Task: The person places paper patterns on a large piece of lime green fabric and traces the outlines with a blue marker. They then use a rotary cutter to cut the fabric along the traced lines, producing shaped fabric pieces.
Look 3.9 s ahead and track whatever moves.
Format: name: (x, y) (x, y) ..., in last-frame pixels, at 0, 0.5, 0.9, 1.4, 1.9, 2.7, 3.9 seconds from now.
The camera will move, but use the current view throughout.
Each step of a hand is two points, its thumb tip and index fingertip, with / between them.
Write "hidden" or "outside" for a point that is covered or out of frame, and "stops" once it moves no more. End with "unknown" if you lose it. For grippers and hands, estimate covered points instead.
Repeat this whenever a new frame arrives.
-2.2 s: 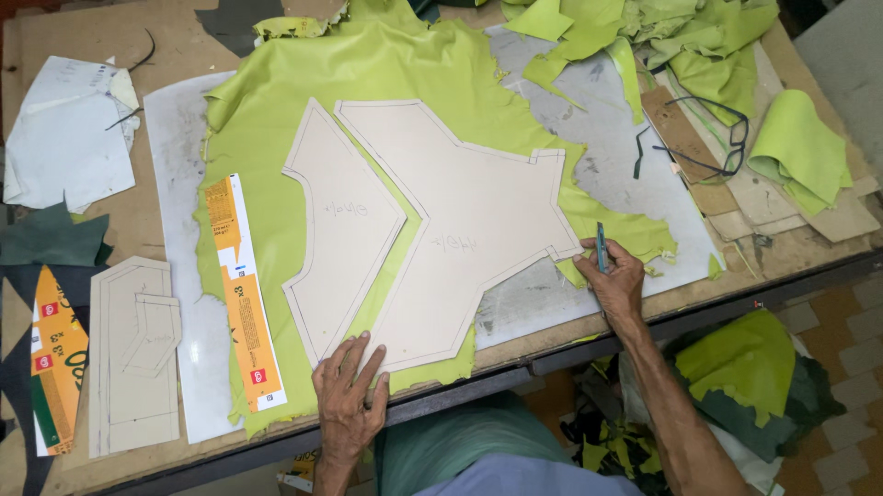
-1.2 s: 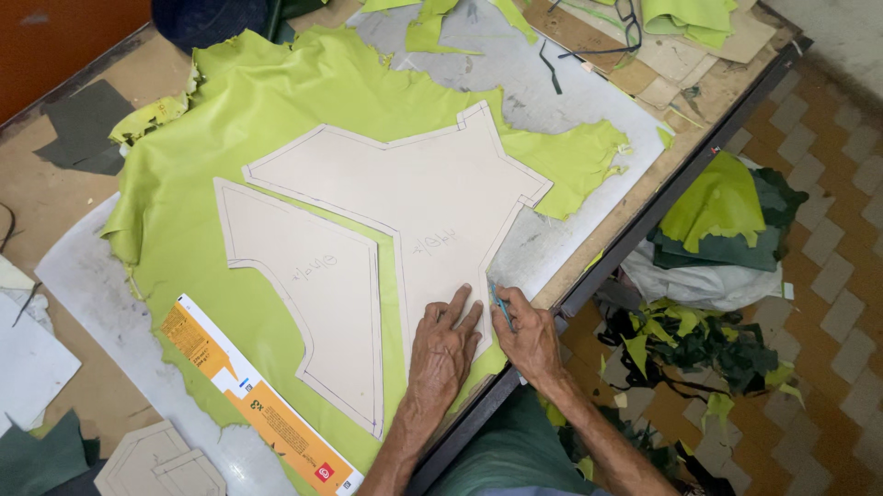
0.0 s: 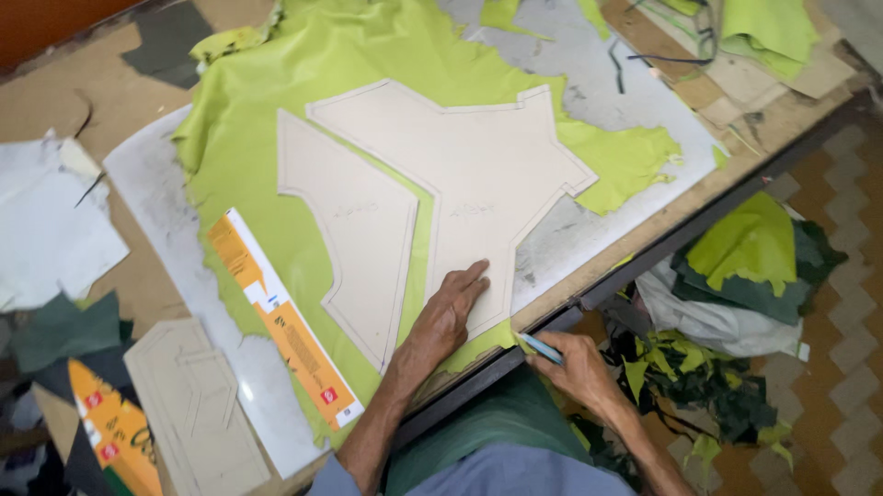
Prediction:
blue craft knife: (541, 347) (593, 296) (555, 293) hidden hidden hidden (448, 446)
left hand: (459, 313)/(484, 280) (479, 346)/(471, 310) (447, 328)/(454, 313) (434, 331)/(458, 314) (437, 331)/(458, 309) (435, 333)/(456, 315) (425, 318)/(450, 316)
right hand: (535, 356)/(535, 343) (589, 311)/(579, 297) (563, 305)/(539, 279) (484, 354)/(433, 355) (477, 365)/(437, 358) (540, 319)/(491, 316) (447, 463)/(430, 438)

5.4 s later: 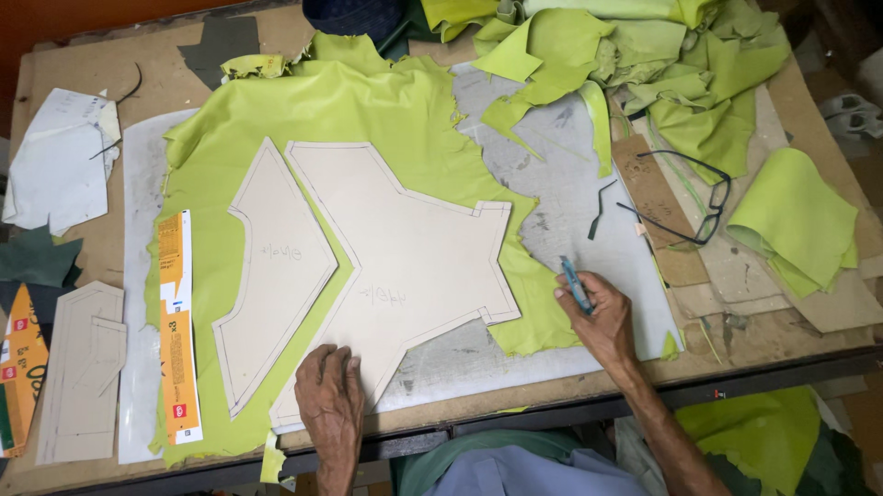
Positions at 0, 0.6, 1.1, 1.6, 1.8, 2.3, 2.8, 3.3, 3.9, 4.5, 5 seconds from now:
large star-shaped paper pattern: (407, 262) (421, 261) (419, 258) (415, 258) (415, 255) (416, 252) (420, 254) (419, 252) stops
blue craft knife: (575, 287) (543, 308) (545, 303) (539, 302) (540, 301) (538, 299) (542, 298) (546, 303) (589, 298) (533, 268) (527, 270)
left hand: (353, 365)/(343, 353) (322, 416)/(299, 393) (316, 417)/(279, 399) (312, 413)/(239, 407) (314, 410)/(240, 406) (313, 408)/(244, 404) (316, 407)/(250, 400) (311, 411)/(257, 398) (451, 325)/(473, 294) (483, 299)/(503, 269) (485, 295)/(506, 270)
right hand: (557, 296)/(559, 281) (524, 322)/(529, 294) (525, 318)/(529, 295) (520, 314)/(526, 303) (520, 313)/(525, 300) (518, 311)/(522, 292) (520, 310)/(526, 289) (532, 314)/(540, 290) (582, 294)/(582, 274) (525, 267)/(524, 250) (521, 272)/(522, 252)

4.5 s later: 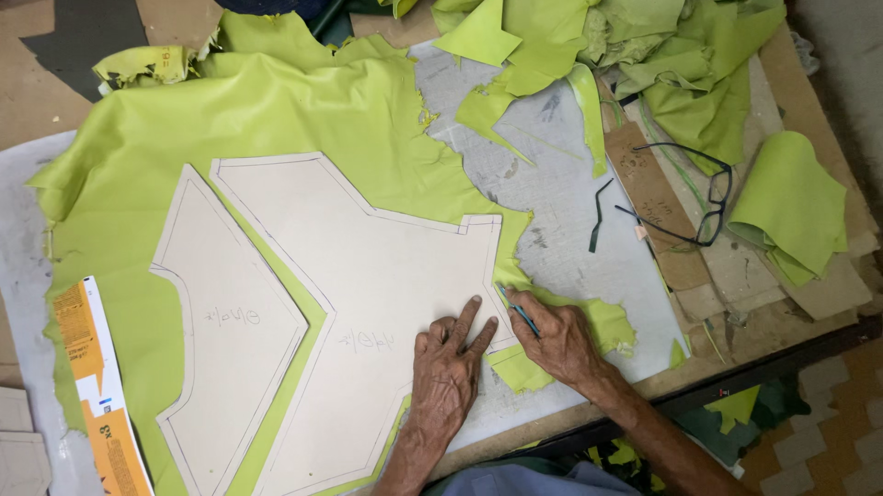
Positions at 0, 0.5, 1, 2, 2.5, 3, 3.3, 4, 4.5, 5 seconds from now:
blue craft knife: (523, 316) (515, 314) (544, 324) (603, 344) (611, 342) (626, 311) (647, 248) (447, 494) outside hidden
left hand: (472, 355)/(491, 320) (473, 351)/(493, 319) (475, 357)/(498, 326) (522, 378)/(500, 333) (520, 378)/(498, 332) (524, 370)/(506, 323) (529, 377)/(506, 325) (263, 483)/(273, 472) (270, 442)/(295, 436) (281, 429)/(303, 429)
right hand: (514, 315)/(511, 294) (509, 317)/(507, 292) (553, 384)/(547, 356) (560, 358)/(535, 352) (568, 355)/(540, 345) (609, 316)/(623, 301) (634, 269)/(643, 250) (438, 486)/(438, 446) outside/(256, 487) outside/(262, 470)

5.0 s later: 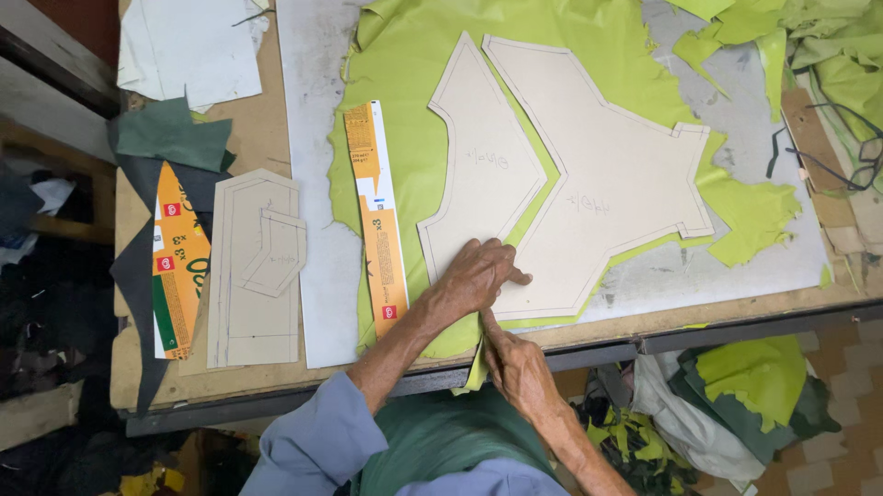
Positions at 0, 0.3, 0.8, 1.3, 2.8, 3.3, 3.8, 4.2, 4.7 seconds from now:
large star-shaped paper pattern: (604, 176) (604, 176) (604, 176) (604, 176) (278, 333) outside (256, 432) stops
blue craft knife: hidden hidden hidden (711, 271) hidden hidden hidden hidden (809, 213)
left hand: (501, 279)/(522, 282) (507, 272)/(521, 281) (505, 271)/(523, 273) (513, 293)/(525, 278) outside outside outside outside/(399, 492) (474, 389)/(459, 376)
right hand: (490, 352)/(487, 306) (494, 372)/(494, 327) (506, 365)/(503, 325) (720, 282)/(718, 256) unknown

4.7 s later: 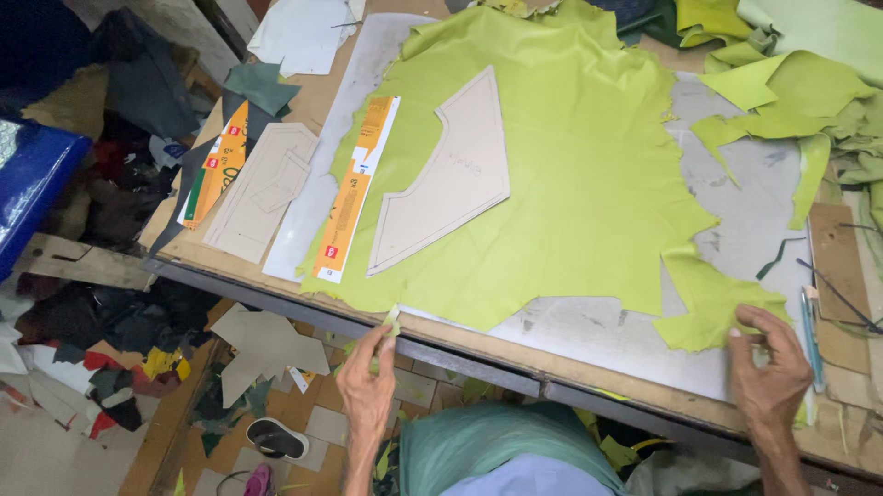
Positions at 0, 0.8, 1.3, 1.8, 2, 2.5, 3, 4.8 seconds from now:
smaller paper pattern with curved notch: (455, 176) (376, 142) (362, 145) stops
large lime green fabric piece: (538, 179) (538, 179) (514, 160) (516, 160) (512, 159) (507, 165) (509, 167) (463, 196)
left hand: (382, 343)/(377, 329) (323, 202)/(309, 185) (380, 272)/(384, 264) (393, 297)/(394, 271) (393, 292)/(396, 280) (395, 289)/(397, 284) (549, 216)/(532, 170) (404, 452)/(391, 439)
right hand: (739, 334)/(745, 319) (648, 322)/(660, 308) (622, 303)/(656, 293) (651, 293)/(650, 293) (650, 294)/(648, 294) (641, 293)/(646, 297) (642, 294)/(643, 302) unknown

